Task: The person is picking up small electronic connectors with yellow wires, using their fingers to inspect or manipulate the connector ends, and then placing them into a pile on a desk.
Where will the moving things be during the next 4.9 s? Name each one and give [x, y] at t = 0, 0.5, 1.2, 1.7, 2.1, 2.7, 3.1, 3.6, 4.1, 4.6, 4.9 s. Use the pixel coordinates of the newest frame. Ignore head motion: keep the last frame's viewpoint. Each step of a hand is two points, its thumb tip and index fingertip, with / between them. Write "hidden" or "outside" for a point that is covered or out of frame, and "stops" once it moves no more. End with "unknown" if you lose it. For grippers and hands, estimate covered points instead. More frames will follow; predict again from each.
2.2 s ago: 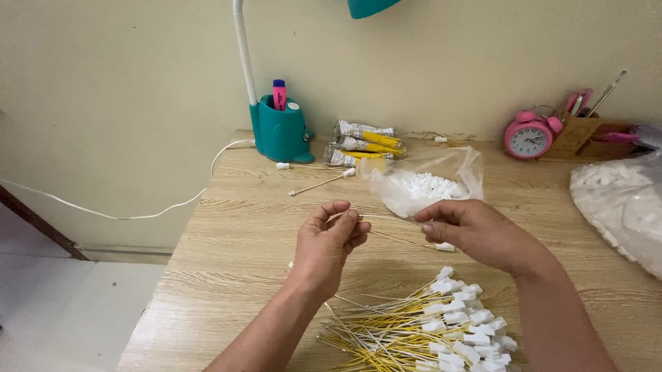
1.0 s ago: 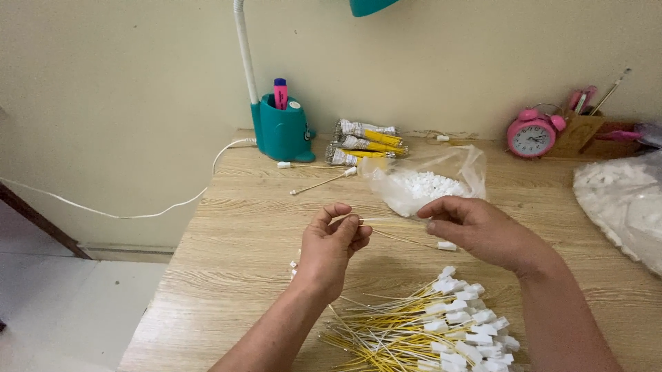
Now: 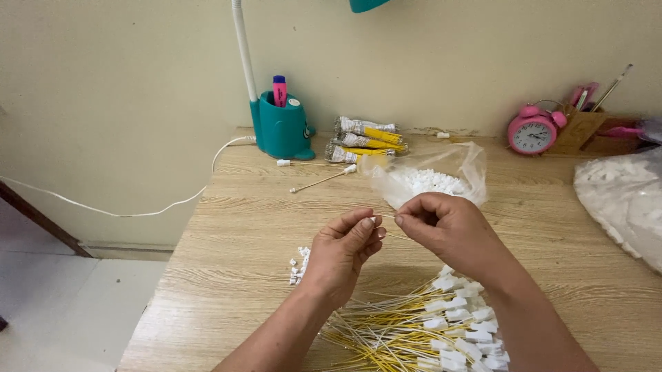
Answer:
yellow and white wire pair with white plug: [388, 215] [390, 219] [390, 222] [410, 226] [411, 225] [413, 227] [412, 227] stops

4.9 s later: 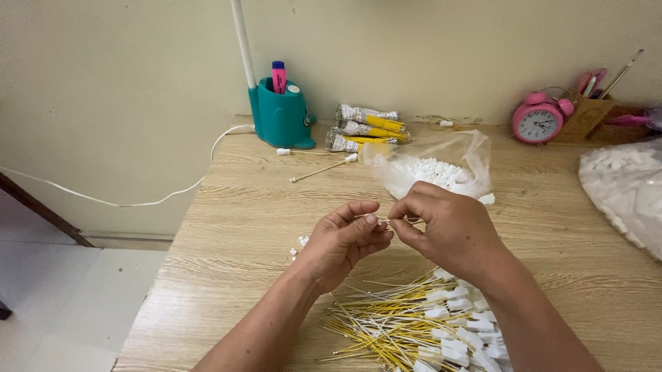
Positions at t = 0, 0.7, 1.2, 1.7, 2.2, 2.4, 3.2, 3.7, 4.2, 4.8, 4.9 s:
yellow and white wire pair with white plug: [412, 220] [408, 223] [407, 222] [404, 226] [406, 223] [402, 216] [404, 220] [401, 218] [386, 214] stops
left hand: [373, 218]/[376, 206] [373, 219]/[375, 208] [374, 221]/[375, 207] [373, 222]/[373, 204] [372, 220]/[369, 201] [365, 215]/[364, 197] stops
right hand: [398, 219]/[396, 223] [394, 220]/[395, 226] [391, 219]/[394, 227] [390, 222]/[390, 228] [390, 219]/[388, 222] [403, 221]/[401, 219] [389, 217]/[384, 221] [386, 228]/[383, 208] [392, 215]/[380, 204] [393, 213]/[388, 215] [393, 212]/[391, 214]

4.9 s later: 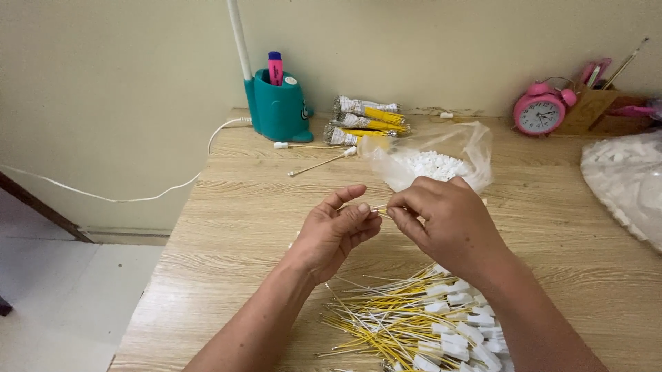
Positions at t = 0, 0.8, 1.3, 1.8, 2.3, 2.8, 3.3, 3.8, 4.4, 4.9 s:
yellow and white wire pair with white plug: [384, 209] [383, 208] [383, 209] [380, 212] [379, 216] [399, 196] [412, 197] [413, 196] [408, 195] [405, 190]
left hand: [365, 208]/[362, 191] [366, 209]/[364, 190] [365, 209]/[365, 191] [367, 210]/[365, 192] [370, 214]/[368, 194] [361, 203]/[358, 182] [353, 200]/[350, 179] [353, 200]/[347, 178] [348, 200]/[343, 177] [349, 200]/[341, 178]
right hand: [392, 205]/[390, 208] [395, 205]/[391, 212] [395, 207]/[391, 212] [390, 210]/[384, 211] [386, 211]/[387, 218] [418, 209]/[417, 177] [449, 199]/[439, 190] [453, 196]/[448, 192] [455, 200]/[447, 192] [456, 192]/[444, 182]

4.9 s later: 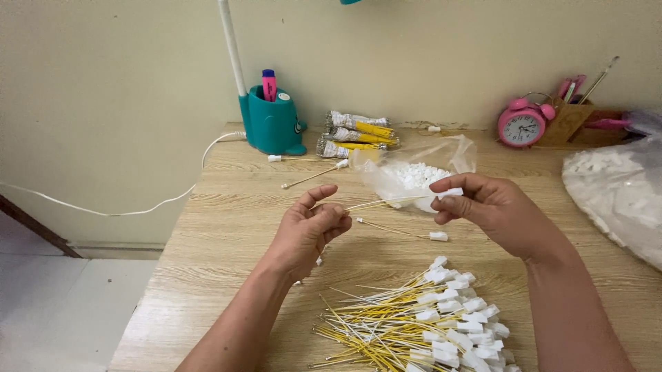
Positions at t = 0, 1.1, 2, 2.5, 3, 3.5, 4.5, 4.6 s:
yellow and white wire pair with white plug: [395, 200] [394, 208] [395, 217] [399, 217] [396, 219] [395, 228] stops
left hand: [342, 211]/[334, 189] [344, 215]/[335, 198] [351, 218]/[344, 201] [357, 218]/[355, 201] [354, 215]/[355, 203] [350, 216]/[354, 204] [395, 271]/[399, 262] [406, 281]/[409, 268]
right hand: [443, 202]/[432, 192] [443, 195]/[439, 210] [433, 207]/[434, 221] [434, 209]/[437, 226] [429, 221]/[431, 225] [438, 221]/[434, 212] [421, 279]/[423, 280] [422, 279]/[421, 281]

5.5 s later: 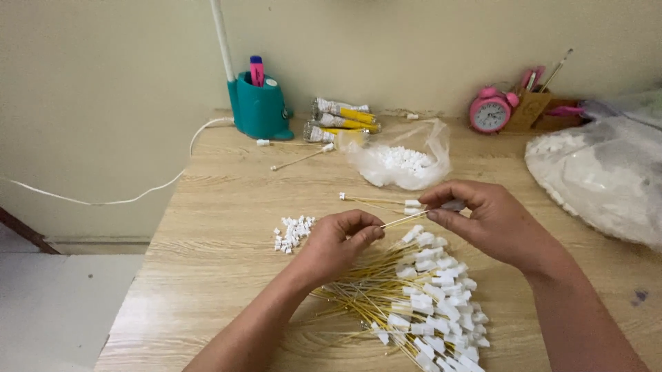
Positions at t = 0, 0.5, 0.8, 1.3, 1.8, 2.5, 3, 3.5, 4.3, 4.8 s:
yellow and white wire pair with white plug: [414, 216] [388, 204] [382, 209] [374, 209] [379, 210] [352, 210] [354, 211] [354, 211] [358, 204] [389, 205]
left hand: [381, 232]/[384, 233] [345, 213]/[345, 211] [343, 212]/[347, 213] [326, 206]/[333, 205] [336, 209]/[342, 199] [347, 211]/[348, 197] [296, 203]/[298, 193] [312, 221]/[311, 217] [344, 200]/[349, 193] [343, 198]/[349, 194]
right hand: [431, 214]/[421, 206] [414, 207]/[411, 183] [404, 215]/[397, 197] [406, 216]/[394, 210] [413, 217]/[394, 205] [350, 214]/[354, 216] [362, 213]/[361, 212] [361, 210]/[360, 212] [363, 207]/[360, 209] [366, 203]/[363, 205]

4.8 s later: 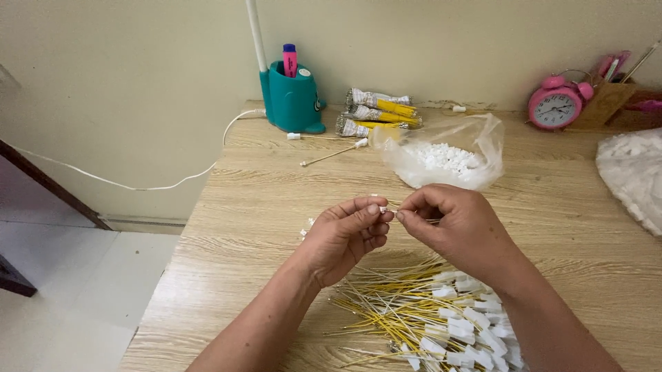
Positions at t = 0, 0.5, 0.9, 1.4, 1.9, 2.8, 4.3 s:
yellow and white wire pair with white plug: [430, 220] [429, 219] [427, 221] [422, 220] [423, 222] [418, 221] [408, 220]
left hand: [377, 207]/[384, 202] [375, 206]/[384, 207] [377, 209]/[386, 211] [380, 211]/[388, 213] stops

